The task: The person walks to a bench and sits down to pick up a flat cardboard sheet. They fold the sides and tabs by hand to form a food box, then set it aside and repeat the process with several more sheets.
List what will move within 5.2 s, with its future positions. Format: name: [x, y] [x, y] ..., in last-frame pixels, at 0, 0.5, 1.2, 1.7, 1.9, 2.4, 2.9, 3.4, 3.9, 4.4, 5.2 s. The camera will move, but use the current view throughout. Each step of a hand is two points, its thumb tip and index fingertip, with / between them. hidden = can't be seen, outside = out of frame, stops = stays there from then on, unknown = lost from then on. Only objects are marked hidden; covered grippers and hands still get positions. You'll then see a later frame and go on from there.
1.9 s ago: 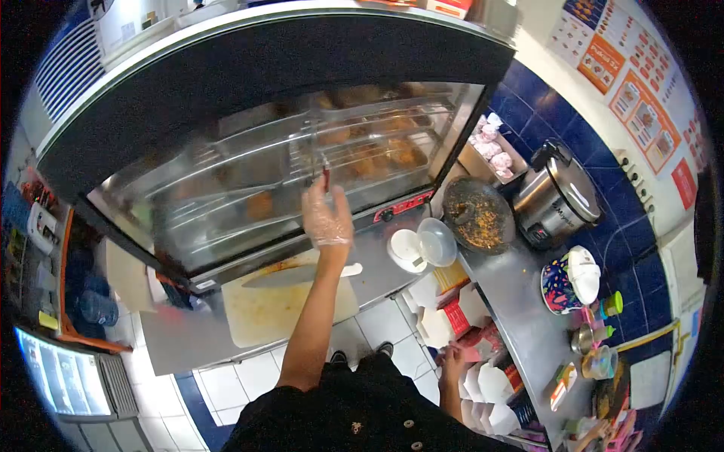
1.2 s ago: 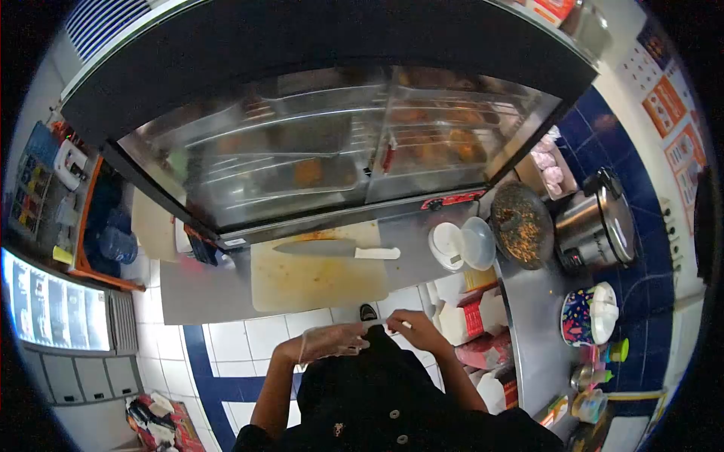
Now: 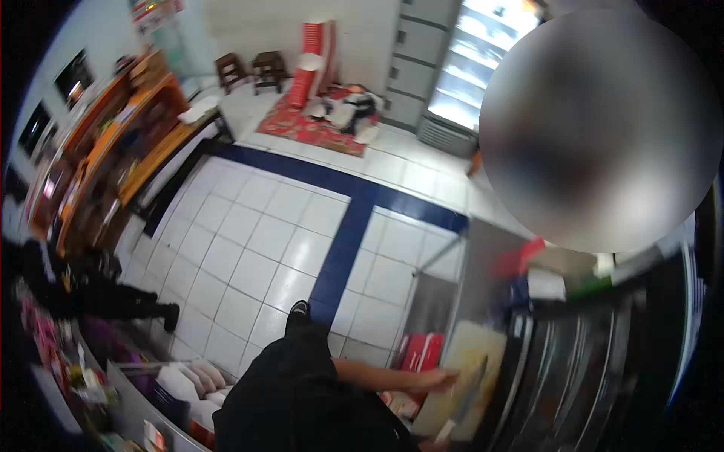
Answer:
white and blue cardboard food box: [199, 110] [199, 110] [199, 110] [199, 110] [199, 110] [199, 110] [207, 104] [215, 121] [214, 120] [212, 117] [210, 115]
left hand: [458, 371]/[458, 384] [334, 200]/[344, 198] [139, 136]/[146, 134] [159, 126]/[163, 131] [168, 99]/[169, 105] [177, 75]/[178, 83] [189, 104]/[187, 108] [195, 121]/[197, 118] [194, 123]/[196, 119] [193, 119]/[194, 115] [192, 117]/[195, 114]
right hand: [435, 399]/[452, 396] [307, 190]/[322, 182] [173, 144]/[178, 153] [222, 140]/[226, 139] [212, 131]/[215, 131] [226, 104]/[230, 103] [199, 115]/[205, 115] [204, 128]/[211, 128] [204, 129]/[210, 128] [204, 126]/[207, 125] [202, 122]/[208, 120]

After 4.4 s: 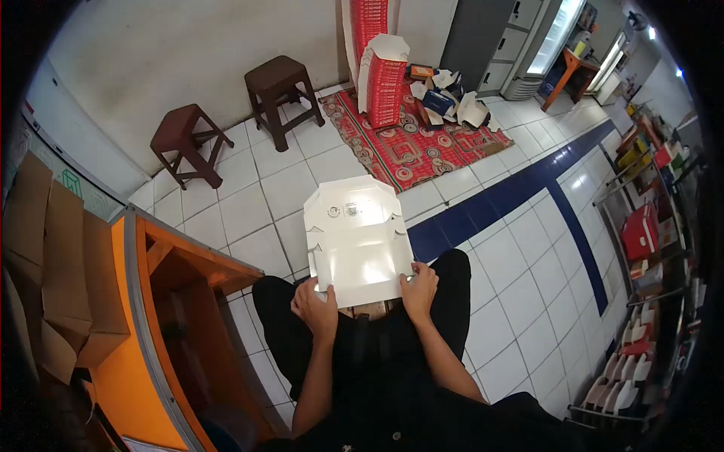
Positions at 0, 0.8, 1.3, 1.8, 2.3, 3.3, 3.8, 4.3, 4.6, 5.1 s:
white and blue cardboard food box: [359, 241] [354, 243] [355, 242] [351, 240] [350, 239] [348, 242] [340, 243] [332, 225] [353, 238] [353, 245]
left hand: [328, 289]/[313, 279] [326, 289]/[314, 273] [339, 294]/[340, 278] [378, 262]/[377, 260] [382, 264]/[377, 251] [318, 269]/[329, 269] [338, 268]/[331, 266] [353, 264]/[340, 263] [338, 266]/[341, 266] [323, 259]/[324, 266]
right hand: [404, 275]/[415, 266] [403, 271]/[410, 255] [395, 282]/[386, 267] [405, 284]/[409, 261] [389, 282]/[395, 270] [409, 268]/[410, 264] [415, 265]/[419, 256] [372, 287]/[379, 287] [368, 290]/[374, 287] [346, 291]/[346, 281]

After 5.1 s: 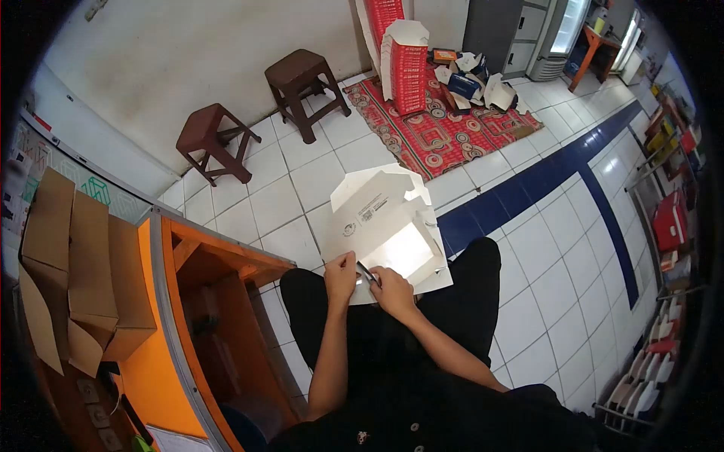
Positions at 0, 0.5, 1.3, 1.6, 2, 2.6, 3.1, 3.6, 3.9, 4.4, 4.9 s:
white and blue cardboard food box: [382, 235] [381, 236] [389, 241] [380, 243] [373, 246] [374, 250] [349, 243] [357, 244] [362, 246] [363, 247] [389, 272]
left hand: [350, 251]/[352, 257] [350, 251]/[355, 263] [365, 264]/[357, 261] [403, 260]/[392, 256] [408, 257]/[409, 260] [402, 252]/[405, 260] [396, 243]/[400, 249] [357, 285]/[351, 272] [362, 299]/[360, 287] [358, 288]/[353, 281] [344, 285]/[323, 262]
right hand: [373, 282]/[374, 272] [373, 282]/[372, 269] [441, 218]/[448, 211] [425, 229]/[430, 231] [414, 240]/[417, 242] [409, 265]/[413, 260] [400, 243]/[406, 248] [409, 270]/[414, 250] [406, 286]/[411, 270] [404, 285]/[409, 283] [445, 272]/[457, 270]

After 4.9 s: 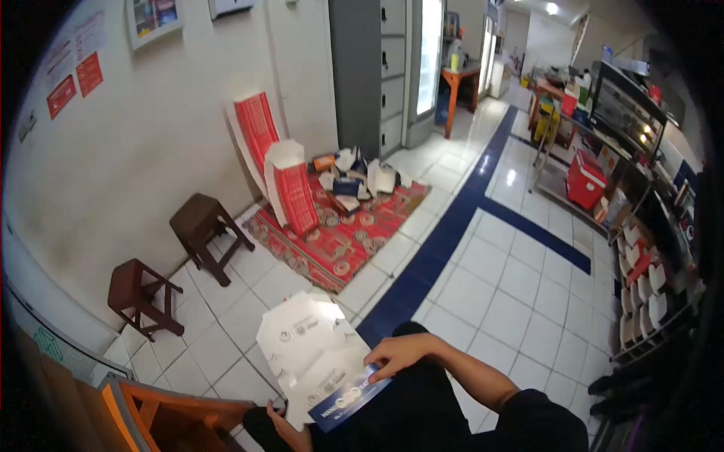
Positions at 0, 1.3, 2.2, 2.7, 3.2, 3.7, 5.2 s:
white and blue cardboard food box: [336, 390] [367, 205] stops
white and blue cardboard food box: [308, 337] [316, 353] stops
left hand: [300, 416]/[272, 404] [304, 405]/[287, 400] [307, 402]/[292, 399] [308, 404]/[284, 396] [303, 403]/[285, 395] [296, 394]/[282, 387] [308, 392]/[298, 378]
right hand: [372, 381]/[384, 373] [365, 357]/[371, 347] [362, 364]/[368, 345] [359, 364]/[367, 344] [360, 364]/[366, 343] [366, 358]/[367, 346] [364, 373]/[350, 362]

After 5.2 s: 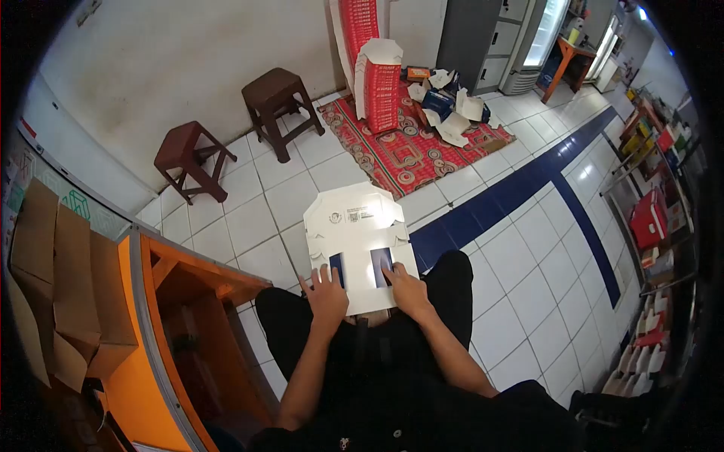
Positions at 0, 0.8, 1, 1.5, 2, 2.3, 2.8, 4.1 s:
white and blue cardboard food box: [359, 249] [351, 246] [350, 243] [355, 245] [350, 253] [351, 256] [344, 238] [364, 256]
left hand: [335, 286]/[331, 268] [377, 264]/[379, 265] [380, 266]/[380, 264] [388, 285]/[389, 273] [336, 277]/[336, 276] [341, 280]/[338, 281] [336, 267]/[332, 273] [321, 266]/[325, 273]
right hand: [398, 286]/[389, 269] [403, 283]/[412, 270] [395, 286]/[398, 276] [397, 275]/[399, 270] [409, 275]/[409, 270] [409, 281]/[411, 271] [362, 311]/[369, 302] [351, 318]/[356, 298]

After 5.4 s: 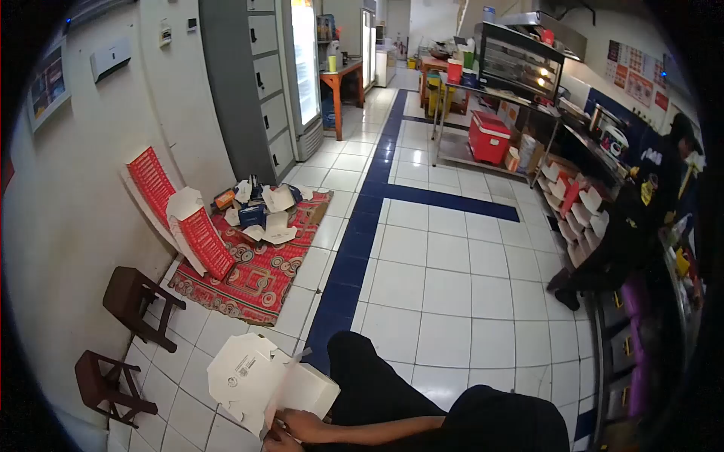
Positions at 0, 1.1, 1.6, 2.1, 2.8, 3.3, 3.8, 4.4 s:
white and blue cardboard food box: [290, 395] [283, 397] [281, 389] [279, 382] [280, 380] [282, 391] [276, 409] [268, 422]
right hand: [283, 426]/[274, 416] [314, 367]/[311, 351] unknown

